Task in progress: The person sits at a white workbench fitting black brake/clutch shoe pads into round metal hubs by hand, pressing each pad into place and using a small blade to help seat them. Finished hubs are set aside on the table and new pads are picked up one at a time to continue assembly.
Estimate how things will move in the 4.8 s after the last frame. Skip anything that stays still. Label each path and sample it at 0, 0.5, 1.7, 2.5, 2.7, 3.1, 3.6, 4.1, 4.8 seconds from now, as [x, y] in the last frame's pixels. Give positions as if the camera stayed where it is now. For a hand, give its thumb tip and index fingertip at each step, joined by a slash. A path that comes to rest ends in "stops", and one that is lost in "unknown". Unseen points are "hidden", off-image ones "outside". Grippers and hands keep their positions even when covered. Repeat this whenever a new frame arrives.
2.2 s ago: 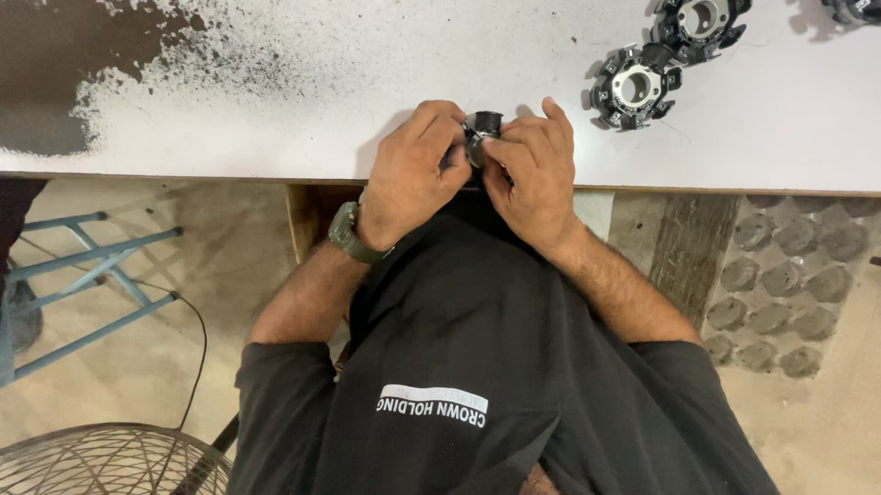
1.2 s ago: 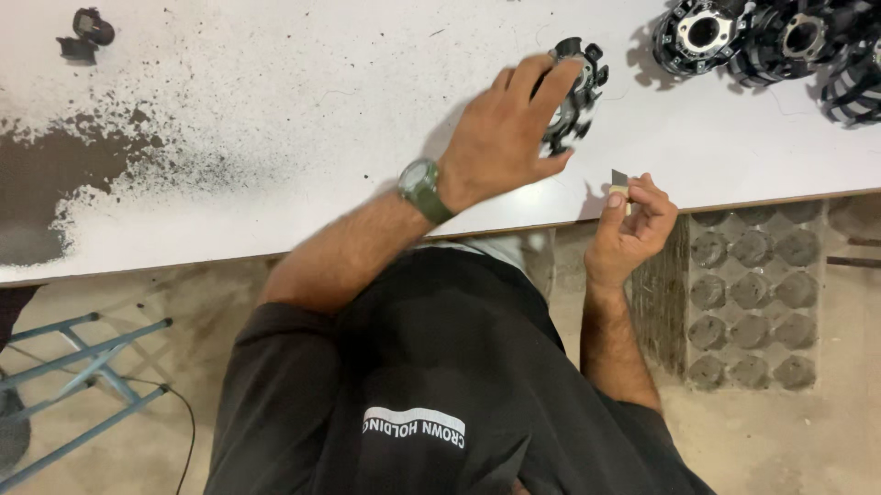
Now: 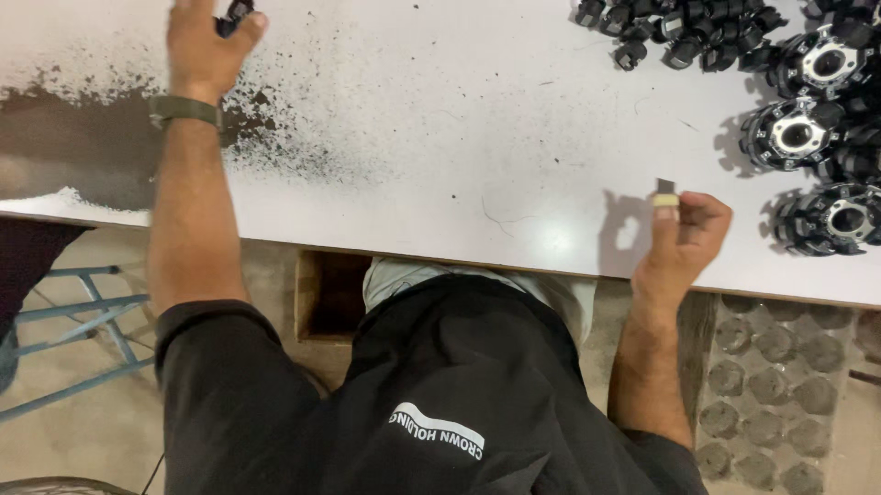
small blade knife with taped handle: [666, 199] [600, 210] [514, 217] [537, 246] [516, 270] [516, 277] [513, 278] [509, 258] [514, 276]
right hand: [667, 207]/[691, 197] [603, 220]/[620, 207] [487, 251]/[506, 222] [511, 261]/[520, 251] [508, 266]/[516, 260] [508, 264]/[511, 259] [504, 267]/[510, 262] stops

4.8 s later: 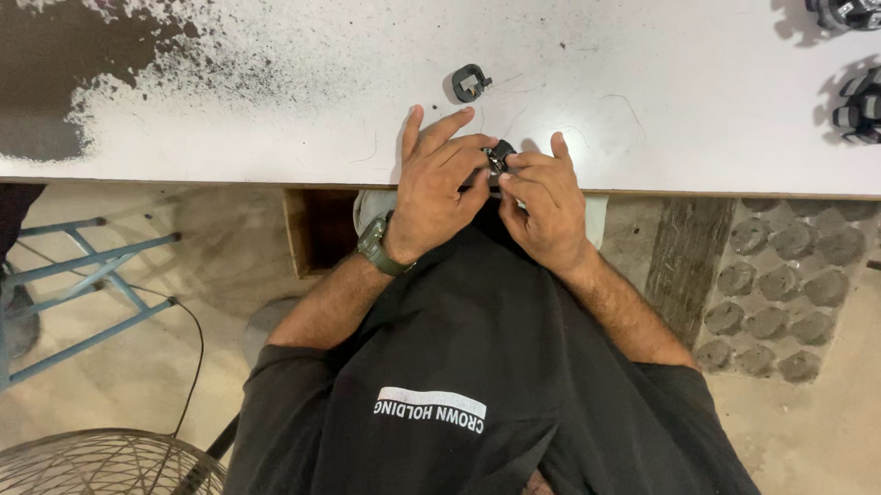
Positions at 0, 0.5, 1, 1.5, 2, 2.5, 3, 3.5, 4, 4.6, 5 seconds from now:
small blade knife with taped handle: [515, 195] [518, 131] [522, 137] [512, 141] [508, 143] [507, 143] [513, 208] [522, 211] [551, 138] [517, 132] [523, 136]
small black spool-shaped pad: [500, 155] [503, 159] [507, 164] [500, 166] [497, 166] [496, 169] [500, 170] [502, 170] [571, 94] stops
small black spool-shaped pad: [469, 83] [469, 83] [469, 83] [469, 83] [469, 83] [469, 83] [469, 83] [469, 83] [475, 88] [505, 162] [506, 158]
left hand: [483, 171]/[482, 169] [474, 163]/[485, 139] [470, 170]/[474, 160] [462, 181]/[466, 174] [457, 174]/[458, 170] [462, 168]/[460, 162] [477, 174]/[472, 170] [481, 179]/[480, 171] [469, 100]/[491, 64] [463, 176]/[500, 138] [480, 177]/[484, 163]
right hand: [509, 182]/[505, 182] [492, 170]/[506, 143] [490, 179]/[511, 154] [481, 178]/[503, 158] [476, 181]/[501, 161] [480, 181]/[499, 159] [500, 197]/[508, 191] [508, 193]/[511, 189] [549, 165]/[539, 150] [493, 179]/[506, 144] [494, 176]/[509, 145]

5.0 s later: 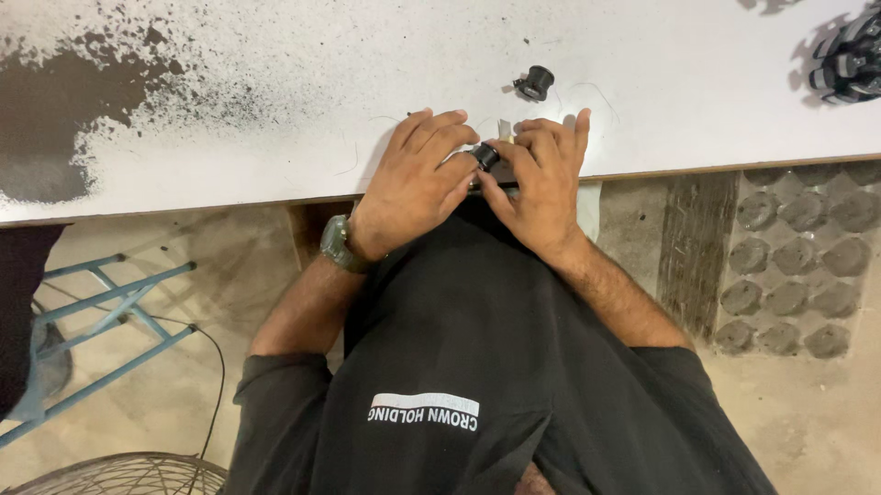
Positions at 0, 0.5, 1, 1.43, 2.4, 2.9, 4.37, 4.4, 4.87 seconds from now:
small blade knife with taped handle: [505, 133] [502, 197] [504, 196] [503, 197] [501, 161] [504, 130] [504, 197] [504, 198] [580, 109]
small black spool-shaped pad: [485, 155] [483, 159] [481, 152] [479, 155] [479, 150] [478, 152] [480, 157] [480, 158] [596, 41]
left hand: [466, 178]/[468, 163] [468, 174]/[466, 164] [461, 173]/[462, 173] [465, 170]/[464, 163] [460, 167]/[448, 154] [455, 162]/[455, 153] [465, 170]/[457, 165] [465, 170]/[457, 164] [355, 88]/[331, 71]
right hand: [481, 175]/[492, 144] [495, 192]/[502, 182] [492, 185]/[494, 177] [490, 187]/[493, 178] [508, 173]/[496, 169] [480, 170]/[491, 146] [491, 183]/[491, 175] [491, 182]/[491, 174] [572, 118]/[581, 104]

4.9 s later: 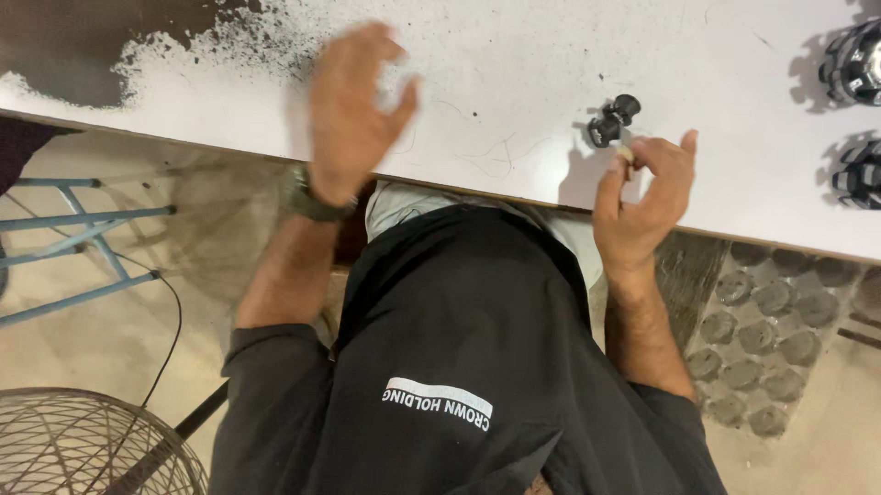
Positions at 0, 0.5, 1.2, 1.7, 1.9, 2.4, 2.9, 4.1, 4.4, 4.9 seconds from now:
small blade knife with taped handle: [624, 153] [544, 156] [583, 149] [553, 144] [557, 150] [565, 161] [538, 210] [527, 220] [530, 218] [566, 151]
small black spool-shaped pad: hidden hidden [494, 131] [523, 164] stops
left hand: [419, 76]/[400, 53] [474, 61]/outside [501, 148]/[499, 116] [489, 176]/[525, 123] [516, 194]/[540, 166] [497, 207]/[494, 181] [509, 186]/[510, 173] [506, 182]/[507, 178] [506, 181]/[510, 175] [507, 177]/[505, 139]
right hand: [613, 159]/[626, 148] [546, 164]/[554, 147] [576, 175]/[569, 160] [517, 189]/[538, 158] [525, 189]/[544, 162] [529, 193]/[548, 175] [530, 200]/[538, 191] [521, 205]/[527, 204] [524, 199]/[527, 195] [532, 194]/[551, 164]

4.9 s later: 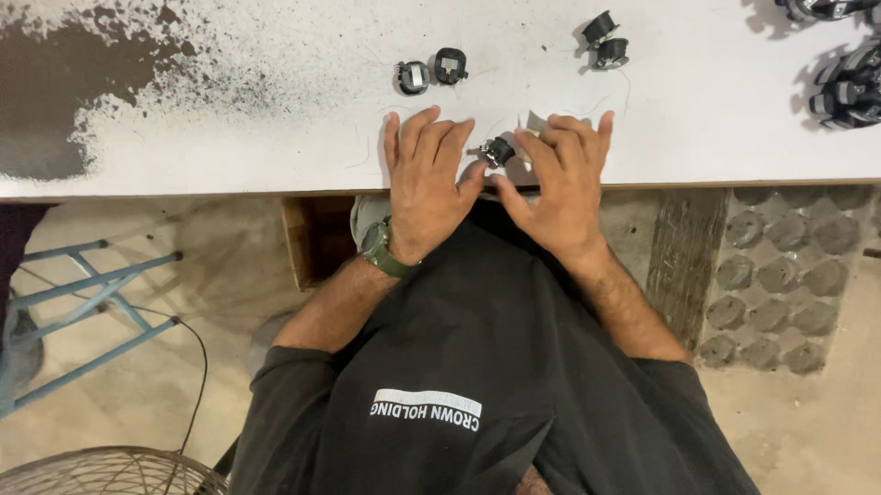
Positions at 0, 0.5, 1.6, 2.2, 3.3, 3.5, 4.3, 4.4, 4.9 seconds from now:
small blade knife with taped handle: [531, 128] [512, 139] [507, 205] [532, 179] [508, 144] [509, 144] [501, 194] stops
small black spool-shaped pad: [497, 151] [486, 162] [494, 169] [515, 144] [561, 95] stops
small black spool-shaped pad: [413, 77] [413, 77] [413, 77] [413, 77] [483, 157] stops
left hand: [479, 165]/[467, 128] [461, 165]/[461, 160] [473, 176]/[465, 171] [462, 145]/[449, 144] [463, 176]/[476, 149] [464, 178]/[471, 150] [461, 174]/[461, 166] [460, 175]/[461, 168] [469, 172]/[467, 169]
right hand: [507, 177]/[519, 144] [485, 180]/[497, 154] [501, 197]/[505, 188] [526, 169]/[529, 160] [484, 178]/[501, 158] [483, 179]/[500, 157] [490, 185]/[492, 175] stops

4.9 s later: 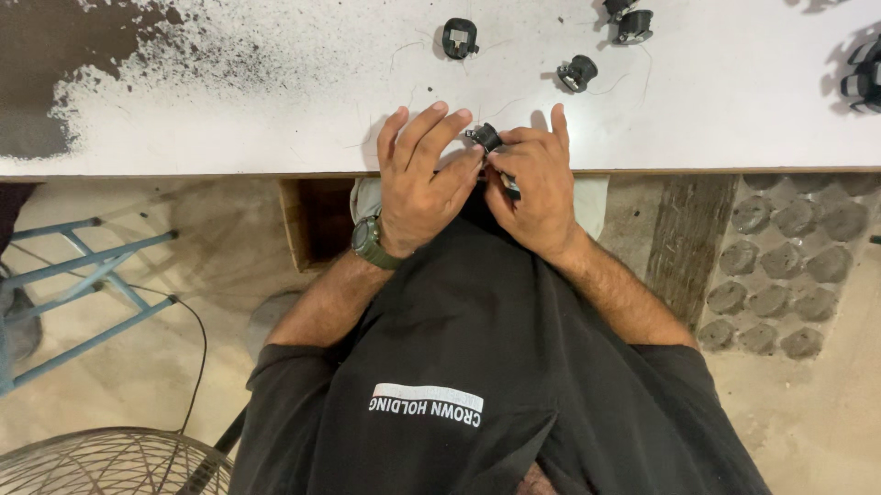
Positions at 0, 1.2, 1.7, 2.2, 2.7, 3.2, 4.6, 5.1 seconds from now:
small blade knife with taped handle: [507, 182] [519, 155] [503, 117] [502, 121] [500, 123] [501, 172] [527, 133] [509, 119]
small black spool-shaped pad: [485, 138] [488, 133] [476, 137] [473, 139] [471, 145] [479, 142] [548, 59] [548, 59]
small black spool-shaped pad: [460, 39] [460, 39] [460, 39] [460, 39] [460, 39] [460, 39] [475, 74] [494, 147]
left hand: [474, 154]/[472, 151] [464, 149]/[461, 120] [455, 147]/[456, 132] [448, 152]/[451, 142] [447, 145]/[444, 138] [462, 151]/[452, 147] [474, 96]/[477, 59] [463, 151]/[478, 123]
right hand: [494, 169]/[494, 159] [502, 157]/[510, 134] [480, 158]/[488, 129] [472, 160]/[486, 136] [478, 164]/[486, 137] [495, 168]/[503, 158] [527, 154]/[524, 136] [477, 160]/[494, 127]

